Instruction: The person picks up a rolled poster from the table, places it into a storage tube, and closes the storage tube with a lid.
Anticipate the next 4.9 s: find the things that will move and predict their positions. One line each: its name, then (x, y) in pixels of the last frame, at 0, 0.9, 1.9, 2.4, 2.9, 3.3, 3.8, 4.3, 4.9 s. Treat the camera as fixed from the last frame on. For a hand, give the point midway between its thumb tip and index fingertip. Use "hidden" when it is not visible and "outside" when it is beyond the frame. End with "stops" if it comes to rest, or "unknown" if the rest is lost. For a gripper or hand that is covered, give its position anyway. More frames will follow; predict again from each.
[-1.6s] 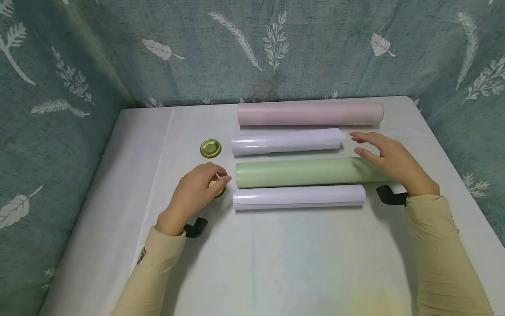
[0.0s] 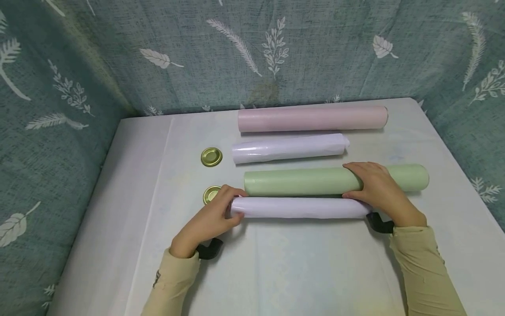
white rolled poster: (301, 208) (262, 201) (206, 204) (180, 195) (176, 191) (178, 191) (186, 188) (194, 185) (200, 184)
left hand: (238, 206) (203, 185) (147, 176) (118, 181) (112, 182) (115, 181) (125, 179) (135, 178) (140, 177)
right hand: (335, 181) (336, 181) (345, 177) (343, 179) (342, 181) (339, 182) (338, 182) (336, 182) (334, 179)

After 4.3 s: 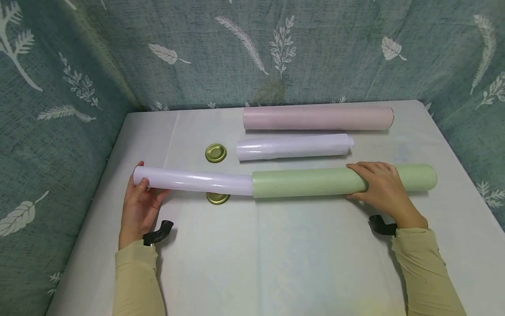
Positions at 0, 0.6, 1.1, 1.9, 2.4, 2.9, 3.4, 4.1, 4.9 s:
white rolled poster: (199, 181) (204, 180) (205, 180) (209, 180) (210, 179) (211, 178) (212, 176) (219, 178) (225, 179)
left hand: (141, 172) (146, 172) (147, 172) (157, 173) (160, 174) (169, 178) (170, 174) (183, 177) (195, 181)

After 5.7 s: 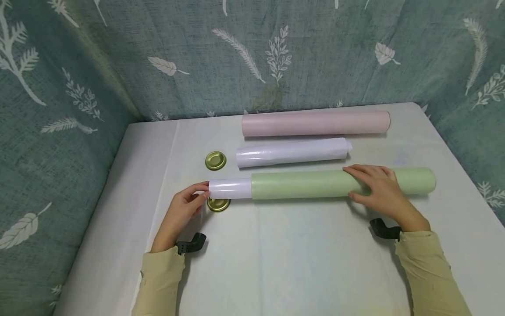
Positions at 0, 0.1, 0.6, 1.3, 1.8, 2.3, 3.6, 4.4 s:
white rolled poster: (230, 189) (231, 188) (232, 189) (236, 189) (238, 190) (239, 190) (246, 189) (249, 189)
left hand: (205, 191) (205, 191) (209, 192) (213, 190) (218, 191) (221, 192) (235, 194) (243, 197)

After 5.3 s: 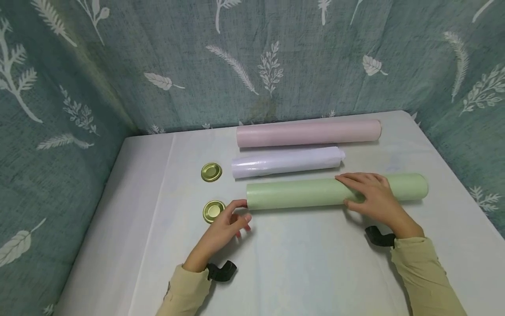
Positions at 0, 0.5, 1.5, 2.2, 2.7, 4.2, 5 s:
left hand: (245, 210) (246, 210) (225, 201) (203, 196) (206, 198) (214, 203) (212, 213)

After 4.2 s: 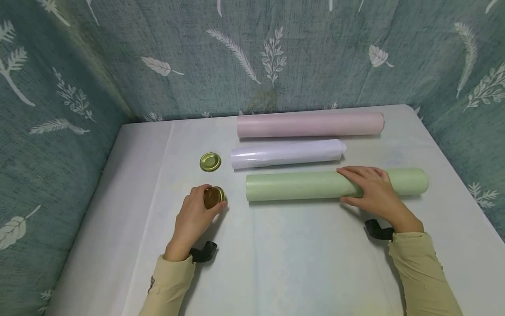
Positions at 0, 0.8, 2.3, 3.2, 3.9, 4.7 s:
gold metal lid: (215, 197) (213, 200) (213, 199) (225, 193) (234, 190) (240, 186)
left hand: (213, 195) (212, 205) (214, 204) (220, 188) (226, 182) (236, 177)

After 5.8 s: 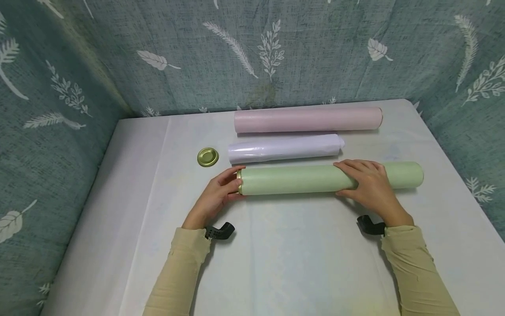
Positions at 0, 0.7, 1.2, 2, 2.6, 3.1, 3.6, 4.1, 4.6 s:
left hand: (237, 174) (238, 174) (238, 175) (238, 176) (232, 169) (226, 151) (228, 152) (233, 151) (235, 157)
right hand: (329, 180) (329, 180) (329, 181) (329, 183) (336, 168) (339, 150) (321, 123) (296, 114) (293, 123)

